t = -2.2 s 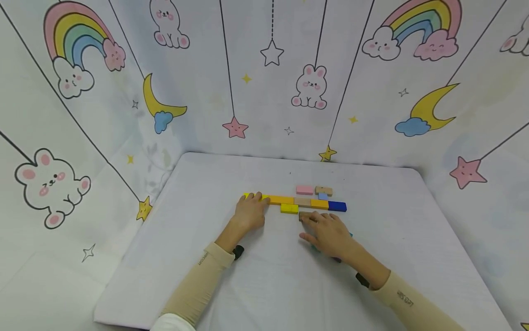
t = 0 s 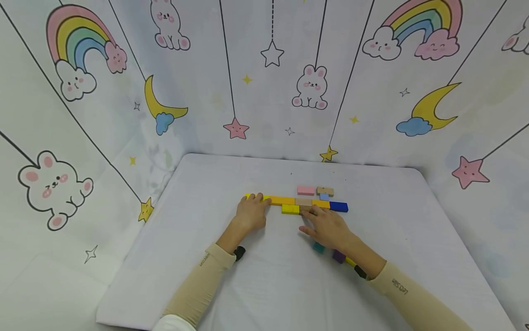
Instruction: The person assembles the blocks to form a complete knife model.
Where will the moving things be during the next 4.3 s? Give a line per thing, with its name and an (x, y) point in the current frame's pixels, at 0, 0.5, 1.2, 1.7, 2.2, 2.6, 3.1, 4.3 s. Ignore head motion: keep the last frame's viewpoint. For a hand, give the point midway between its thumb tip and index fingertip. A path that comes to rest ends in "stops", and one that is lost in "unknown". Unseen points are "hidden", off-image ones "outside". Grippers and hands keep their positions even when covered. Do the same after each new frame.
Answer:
teal rectangular block: (319, 246) (319, 246) (319, 246) (322, 242) (322, 242) (321, 240) (321, 236) (328, 228)
left hand: (268, 207) (269, 208) (271, 208) (279, 210) stops
right hand: (303, 222) (305, 220) (319, 238) (324, 252) (328, 255) (327, 256) (325, 252) (327, 241)

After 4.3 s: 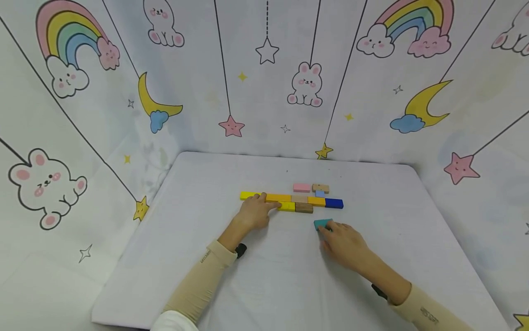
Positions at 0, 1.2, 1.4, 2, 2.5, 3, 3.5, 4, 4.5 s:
teal rectangular block: (323, 224) (323, 216) (323, 215) (322, 212) stops
right hand: (323, 237) (326, 227) (325, 227) (324, 223) (323, 221) stops

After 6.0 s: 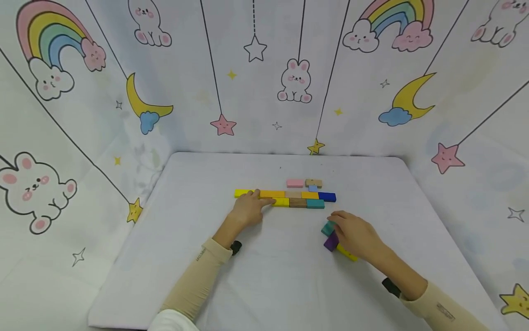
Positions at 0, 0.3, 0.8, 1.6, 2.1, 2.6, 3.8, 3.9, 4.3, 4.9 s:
small teal-blue block: hidden hidden (341, 229) (340, 220) (338, 215) (333, 211) (328, 205) stops
right hand: (334, 225) (341, 229) (345, 234) (344, 231) (341, 225) (339, 217) (335, 214) unknown

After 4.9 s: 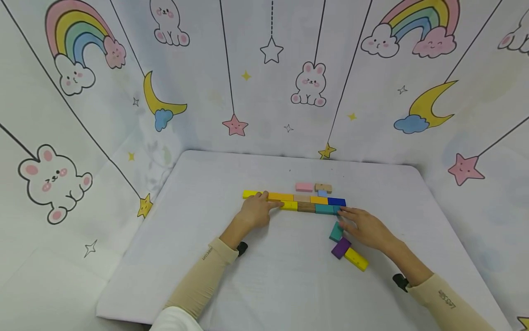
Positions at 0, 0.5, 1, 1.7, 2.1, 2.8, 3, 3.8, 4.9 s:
teal rectangular block: (336, 232) (336, 232) (336, 232) (334, 231) (325, 228) (310, 227) (307, 226) (297, 222) (290, 217)
right hand: (342, 220) (342, 221) (341, 231) (341, 240) (333, 239) (315, 237) (312, 237) (302, 236) (291, 229)

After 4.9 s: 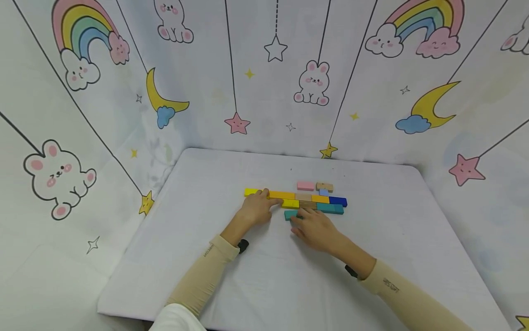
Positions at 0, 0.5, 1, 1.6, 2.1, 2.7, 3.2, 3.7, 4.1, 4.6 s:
purple rectangular block: (343, 247) (343, 247) (343, 247) (343, 247) (343, 247) (343, 247) (343, 246) (342, 246) (338, 244) (329, 239)
right hand: (294, 227) (290, 225) (288, 223) (289, 218) (313, 224) (339, 243) (344, 256) (346, 258) (341, 259) (332, 254)

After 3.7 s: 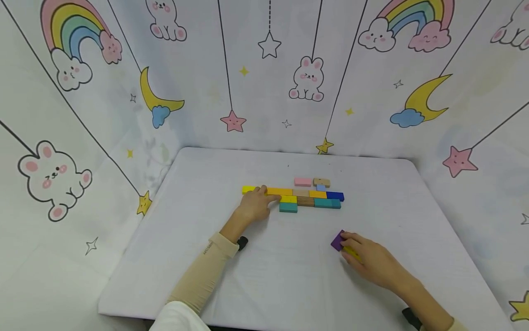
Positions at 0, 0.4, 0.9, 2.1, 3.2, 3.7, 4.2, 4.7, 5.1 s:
purple rectangular block: (340, 240) (335, 238) (327, 234) (318, 222) (312, 213) (309, 210) stops
right hand: (343, 252) (339, 253) (330, 248) (320, 238) (312, 227) (309, 222) stops

